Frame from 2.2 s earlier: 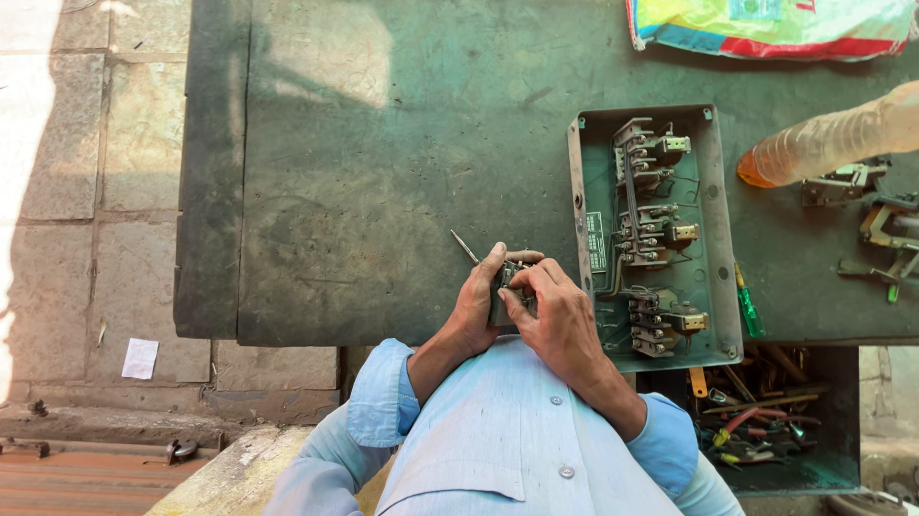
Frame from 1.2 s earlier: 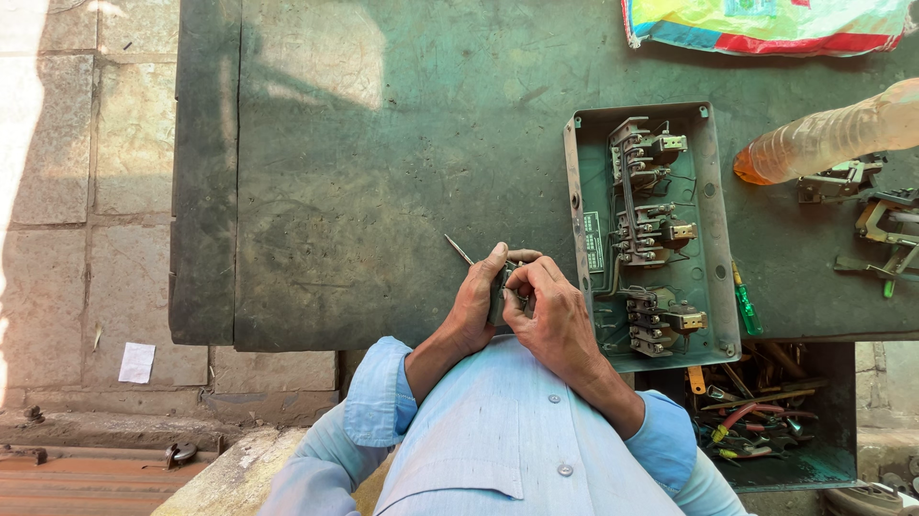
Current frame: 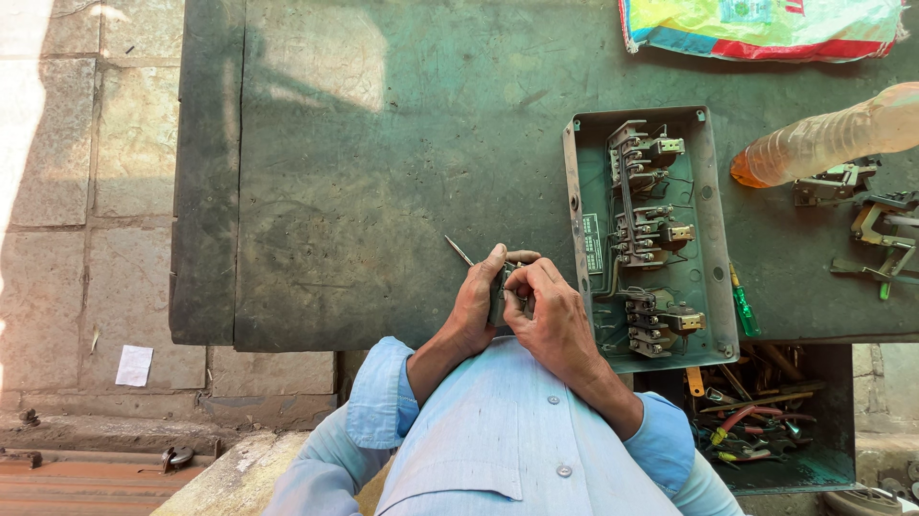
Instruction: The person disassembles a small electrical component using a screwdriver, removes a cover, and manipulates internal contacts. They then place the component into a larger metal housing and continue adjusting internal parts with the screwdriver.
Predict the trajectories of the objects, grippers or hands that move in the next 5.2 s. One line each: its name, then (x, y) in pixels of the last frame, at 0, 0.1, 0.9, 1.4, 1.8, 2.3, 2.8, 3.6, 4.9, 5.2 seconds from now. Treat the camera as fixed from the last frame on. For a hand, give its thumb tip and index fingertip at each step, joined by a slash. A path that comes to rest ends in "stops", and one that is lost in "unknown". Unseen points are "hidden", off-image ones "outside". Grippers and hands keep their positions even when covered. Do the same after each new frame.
flat notched grey plate: hidden hidden hidden hidden (517, 271) (506, 267) (507, 273) (566, 230) (532, 215) (532, 215)
small metal screw: hidden hidden hidden (519, 257) (553, 260) hidden hidden hidden hidden hidden
left hand: (497, 245)/(537, 257) (495, 246)/(534, 259) (504, 250)/(538, 266) (512, 255)/(540, 264) (493, 250)/(526, 256) (475, 244)/(511, 248) (480, 249)/(522, 253) (470, 242)/(521, 251) (467, 239)/(518, 244) (466, 237)/(517, 242)
right hand: (506, 296)/(512, 287) (507, 295)/(512, 285) (508, 300)/(514, 287) (508, 298)/(515, 287) (554, 265)/(563, 261) (552, 253)/(556, 248) (484, 299)/(528, 232) (541, 236)/(581, 202) (510, 312)/(514, 301) (507, 310)/(512, 299)

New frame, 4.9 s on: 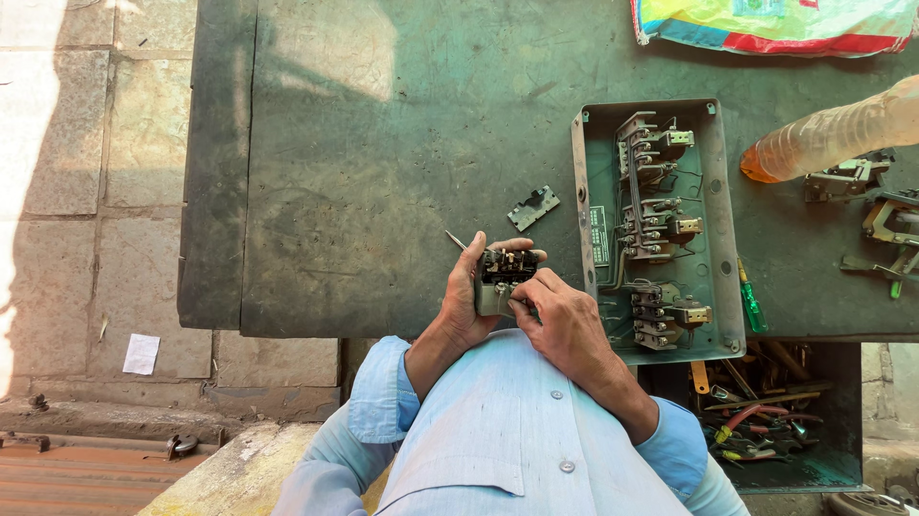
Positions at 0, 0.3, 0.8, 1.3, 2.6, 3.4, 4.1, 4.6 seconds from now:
small black electrical relay block: (505, 272) (503, 271) (487, 265) (489, 267) (498, 275) (497, 274) (500, 274) (479, 268)
green-handled screwdriver: (459, 242) (459, 242) (459, 242) (562, 271) (592, 329) (588, 335) (600, 324) (569, 240)
left hand: (476, 234)/(526, 242) (475, 232)/(525, 240) (446, 227)/(501, 227) (448, 231)/(503, 229) (462, 234)/(516, 237) (463, 236)/(513, 238) (466, 237)/(517, 239) (434, 235)/(492, 227)
right hand: (514, 309)/(519, 298) (511, 307)/(516, 296) (547, 292)/(552, 283) (586, 283)/(594, 269) (638, 349)/(675, 324) (613, 341)/(627, 322) (636, 345)/(669, 323) (586, 265)/(604, 259)

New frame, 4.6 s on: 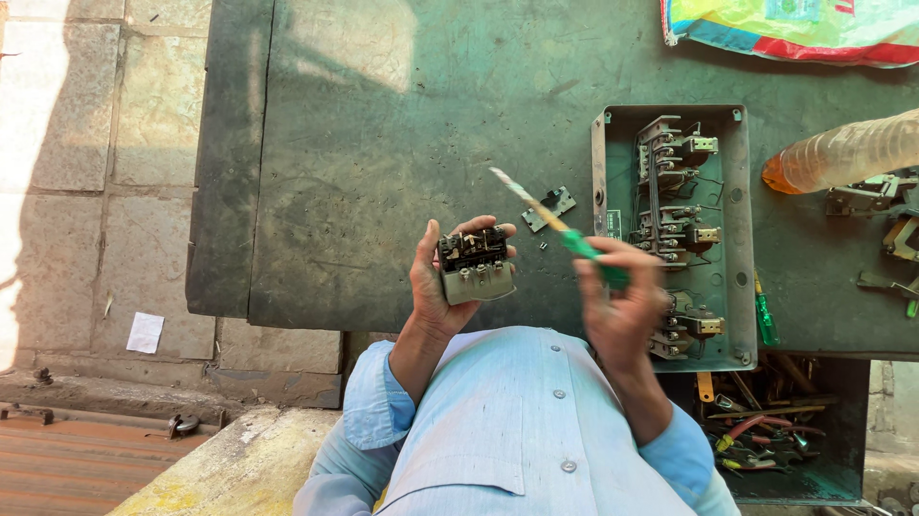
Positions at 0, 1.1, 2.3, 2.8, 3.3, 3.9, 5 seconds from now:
small black electrical relay block: (474, 258) (490, 260) stops
green-handled screwdriver: (567, 234) (466, 212) stops
left hand: (428, 222)/(489, 216) (461, 220)/(511, 225) (472, 221)/(520, 234) (473, 225)/(522, 238) (472, 223)/(519, 235) (474, 231)/(514, 225) (473, 230)/(511, 222)
right hand: (584, 260)/(603, 254) (499, 299)/(500, 290) (505, 302)/(512, 294) (508, 302)/(511, 298) (516, 294)/(516, 282) (510, 291)/(513, 287) (516, 285)/(519, 283)

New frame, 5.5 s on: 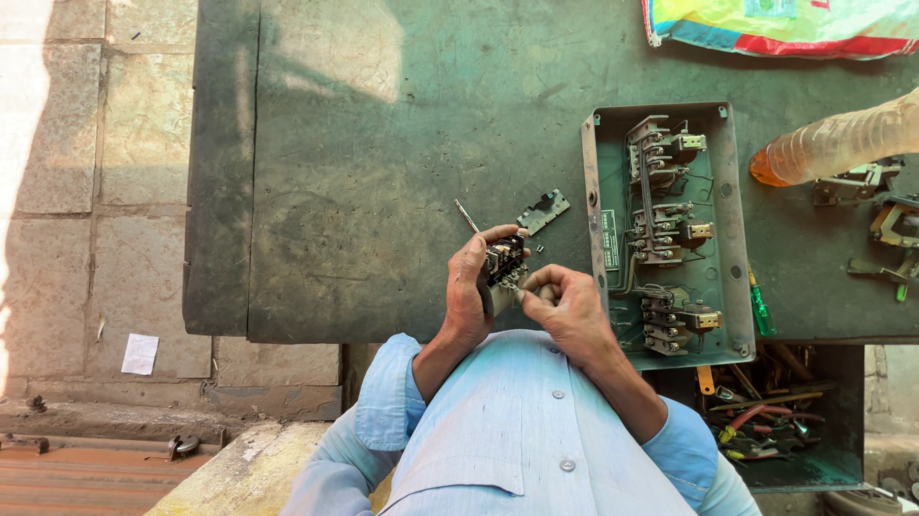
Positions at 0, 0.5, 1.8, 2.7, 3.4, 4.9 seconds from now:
grey ribbed relay cover: (501, 295) (507, 299) (504, 294) (517, 300) (606, 307) (536, 202)
small metal screw: (515, 290) (546, 256) (532, 247) stops
left hand: (475, 239)/(513, 228) (464, 231)/(505, 224) (448, 229)/(494, 217) (455, 239)/(493, 218) (433, 231)/(490, 217) (456, 234)/(516, 237)
right hand: (522, 296)/(524, 291) (547, 261)/(556, 254) (560, 271)/(569, 264) (493, 313)/(528, 272) (596, 318)/(589, 270) (577, 211)/(563, 225)

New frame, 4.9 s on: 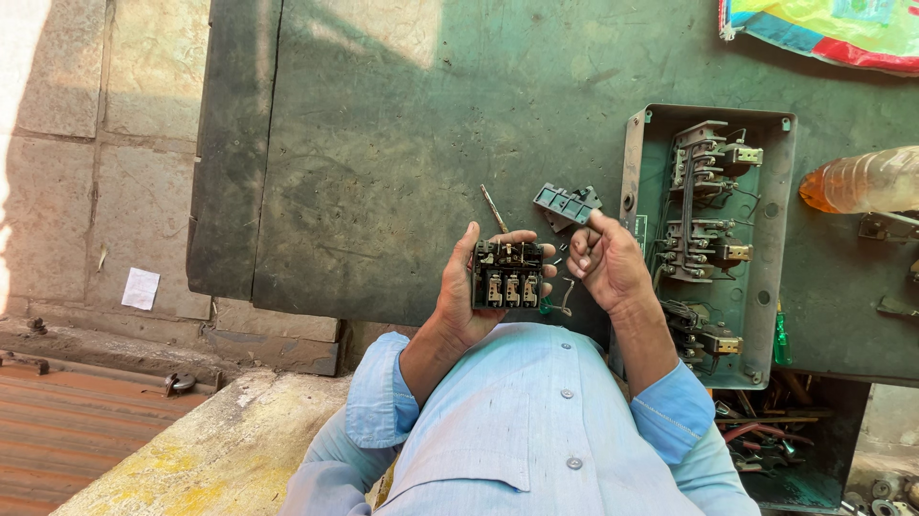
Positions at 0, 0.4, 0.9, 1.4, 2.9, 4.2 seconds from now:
small black electrical relay block: (507, 274) (510, 280) (523, 293) (526, 292) (527, 292) (535, 295)
grey ribbed relay cover: (564, 205) (547, 186) stops
left hand: (470, 223)/(533, 233) (472, 224)/(539, 236) (493, 230)/(556, 254) (495, 236)/(556, 250) (498, 227)/(564, 256) (510, 232)/(568, 257)
right hand: (600, 210)/(583, 223) (582, 253)/(583, 232) (576, 300)/(569, 288) (572, 318)/(557, 296) (597, 299)/(585, 288) (580, 293)/(572, 262)

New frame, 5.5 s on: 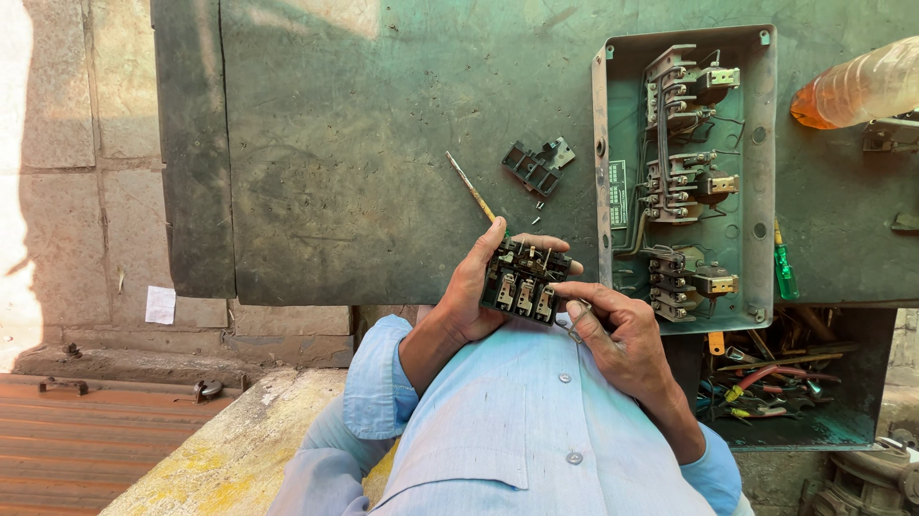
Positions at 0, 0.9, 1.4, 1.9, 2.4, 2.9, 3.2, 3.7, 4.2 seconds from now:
small black electrical relay block: (526, 280) (523, 285) (539, 290) (540, 293) (533, 293) stops
left hand: (496, 217)/(562, 242) (497, 215)/(565, 253) (510, 223)/(569, 241) (523, 229)/(574, 234) (522, 245)/(574, 242) (519, 236)/(570, 235) (518, 230)/(571, 232) stops
right hand: (570, 308)/(556, 289) (582, 285)/(580, 274) (580, 255)/(567, 239) (572, 267)/(556, 254) (569, 279)/(556, 263) (568, 272)/(550, 259) stops

